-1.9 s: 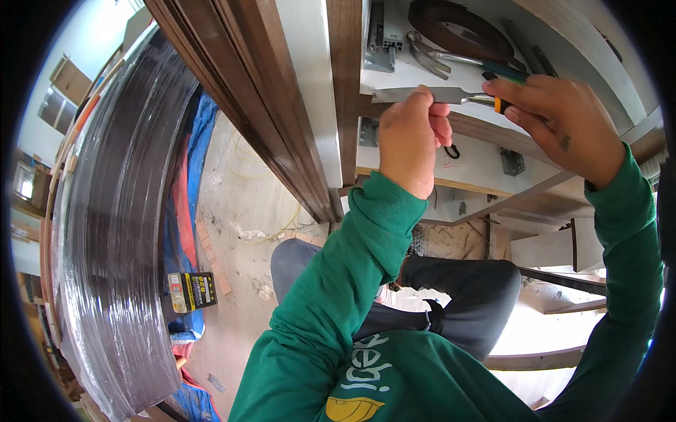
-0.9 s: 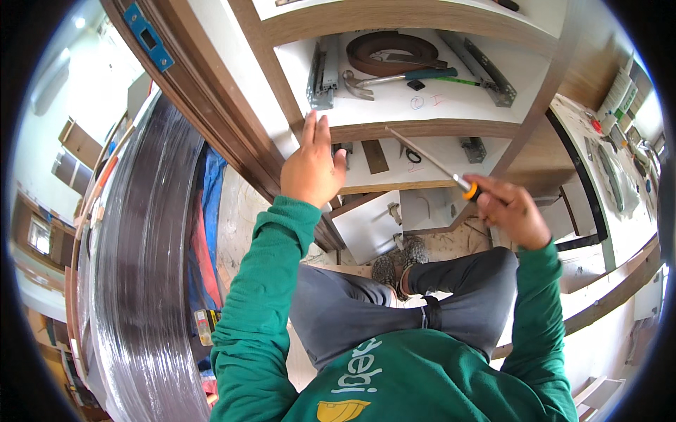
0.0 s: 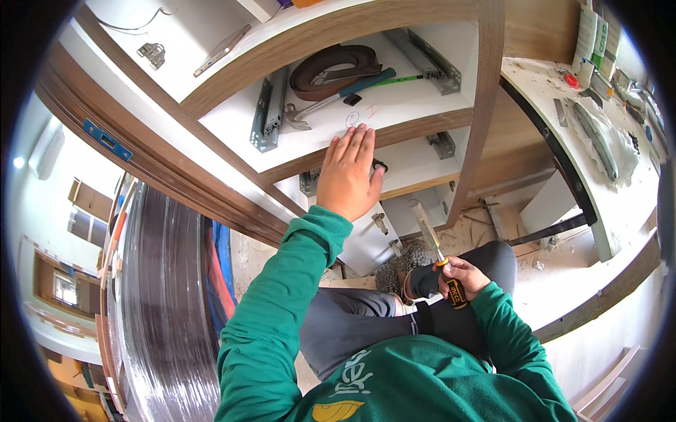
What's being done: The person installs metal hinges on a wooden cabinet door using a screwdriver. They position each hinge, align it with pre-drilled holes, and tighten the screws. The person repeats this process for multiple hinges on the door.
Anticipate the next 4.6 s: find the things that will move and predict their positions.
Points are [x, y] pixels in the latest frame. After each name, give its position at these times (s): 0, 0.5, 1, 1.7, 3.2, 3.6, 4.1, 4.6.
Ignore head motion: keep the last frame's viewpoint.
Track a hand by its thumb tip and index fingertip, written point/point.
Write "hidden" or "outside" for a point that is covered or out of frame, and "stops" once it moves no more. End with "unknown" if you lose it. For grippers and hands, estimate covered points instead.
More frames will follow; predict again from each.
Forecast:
left hand: [375, 169]/[367, 131] [370, 160]/[348, 124] [410, 182]/[407, 160] [397, 208]/[395, 214] [426, 266]/[423, 243] [421, 260]/[424, 240] [415, 254]/[411, 255] [414, 255]/[406, 257]

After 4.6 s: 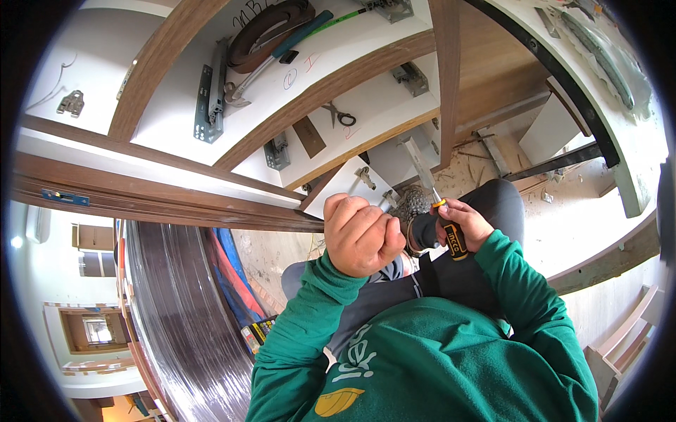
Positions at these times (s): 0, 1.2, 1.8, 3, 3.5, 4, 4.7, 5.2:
chisel with black and yellow handle: [436, 195] hidden [436, 196] [410, 205] stops
left hand: [393, 219]/[385, 223] [394, 235]/[379, 240] [395, 235]/[379, 241] [398, 256]/[391, 253] [398, 255]/[394, 249] [395, 252]/[389, 249] [383, 254]/[395, 239] [391, 252]/[393, 240]

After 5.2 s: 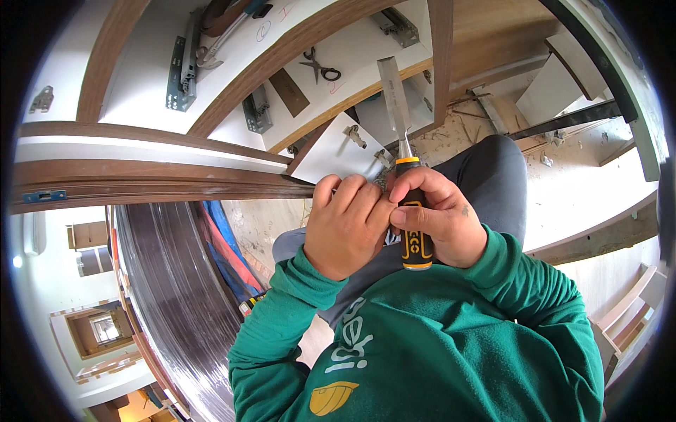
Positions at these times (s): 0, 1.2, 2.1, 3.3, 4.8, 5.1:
chisel with black and yellow handle: [406, 153] [405, 151] [403, 154] [384, 180] [401, 185] [406, 174]
left hand: [386, 212]/[388, 197] [380, 209]/[385, 192] [384, 211]/[381, 201] [310, 152]/[320, 126] [340, 188]/[345, 186] [363, 204]/[362, 189]
right hand: [395, 215]/[394, 196] [393, 219]/[386, 201] [393, 213]/[390, 202] [386, 227]/[372, 195] [389, 221]/[391, 211] [394, 194]/[393, 196]

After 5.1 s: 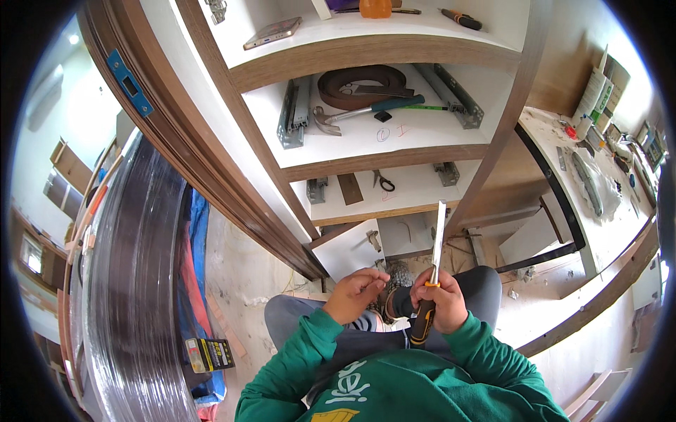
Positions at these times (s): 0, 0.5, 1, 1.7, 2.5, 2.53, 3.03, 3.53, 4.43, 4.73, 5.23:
chisel with black and yellow handle: [434, 274] [409, 238] [330, 200] [312, 165] [318, 160] [318, 160] [317, 164] [324, 168] [322, 159] [326, 158] [330, 158]
left hand: [386, 290]/[386, 279] [386, 283]/[381, 240] [306, 228]/[315, 186] [296, 179]/[310, 148] [305, 174]/[303, 147] [305, 174]/[303, 147] [309, 176]/[307, 149] [311, 183]/[317, 152] [318, 174]/[346, 150] [317, 171]/[346, 149] [326, 169]/[349, 148]
right hand: [421, 286]/[420, 287] [403, 237]/[387, 242] [363, 173]/[350, 192] [348, 149]/[327, 163] [354, 146]/[335, 160] [354, 146]/[335, 160] [354, 148]/[334, 161] [359, 150]/[340, 163] [364, 150]/[346, 163] [363, 148]/[345, 162] [369, 143]/[351, 155]

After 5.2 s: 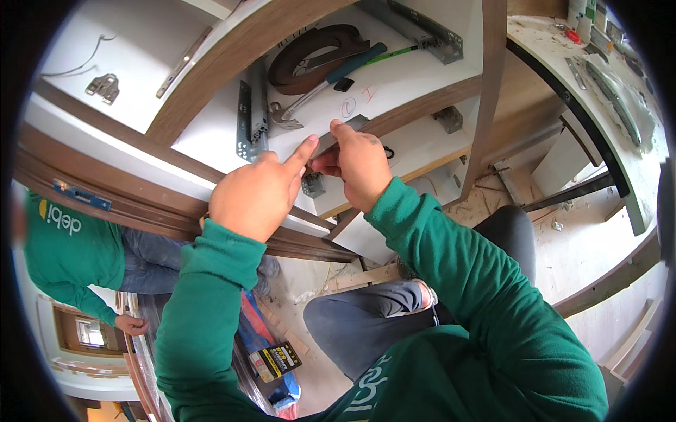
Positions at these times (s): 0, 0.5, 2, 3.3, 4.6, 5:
chisel with black and yellow handle: [298, 158] [300, 162] [302, 166] [299, 160] [282, 170] [286, 164]
left hand: [295, 174]/[312, 140] [297, 179]/[317, 145] [298, 188]/[315, 150] [293, 180]/[317, 142] [274, 188]/[297, 151] [278, 180]/[303, 144]
right hand: [336, 123]/[323, 142] [347, 131]/[332, 150] [347, 136]/[331, 156] [346, 134]/[330, 152] [329, 139]/[313, 158] [333, 136]/[316, 155]

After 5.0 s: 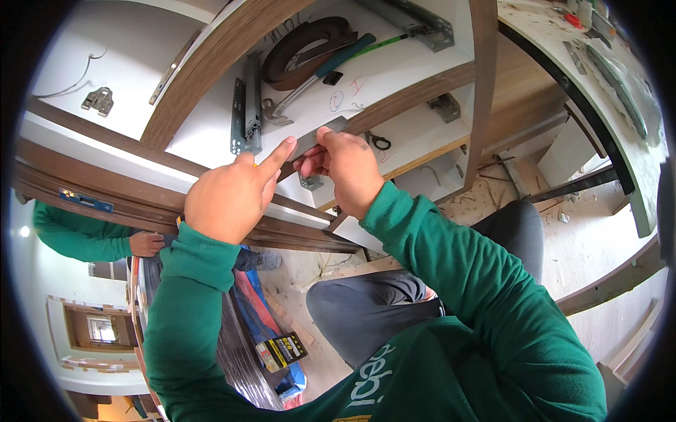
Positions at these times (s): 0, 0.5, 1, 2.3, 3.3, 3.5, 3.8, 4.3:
chisel with black and yellow handle: [276, 160] [286, 152] [288, 154] [304, 151] [302, 144] [312, 133] [288, 162] [299, 152]
left hand: [268, 176]/[291, 140] [276, 171]/[298, 135] [277, 174]/[301, 137] [302, 168]/[314, 136] [302, 158]/[314, 128] [313, 147]/[325, 118] [287, 180]/[298, 145] [292, 169]/[309, 136]
right hand: [322, 130]/[306, 150] [331, 125]/[315, 140] [332, 125]/[316, 143] [346, 118]/[334, 134] [346, 110]/[333, 124] [352, 99]/[337, 117] [327, 121]/[318, 143] [339, 116]/[328, 141]

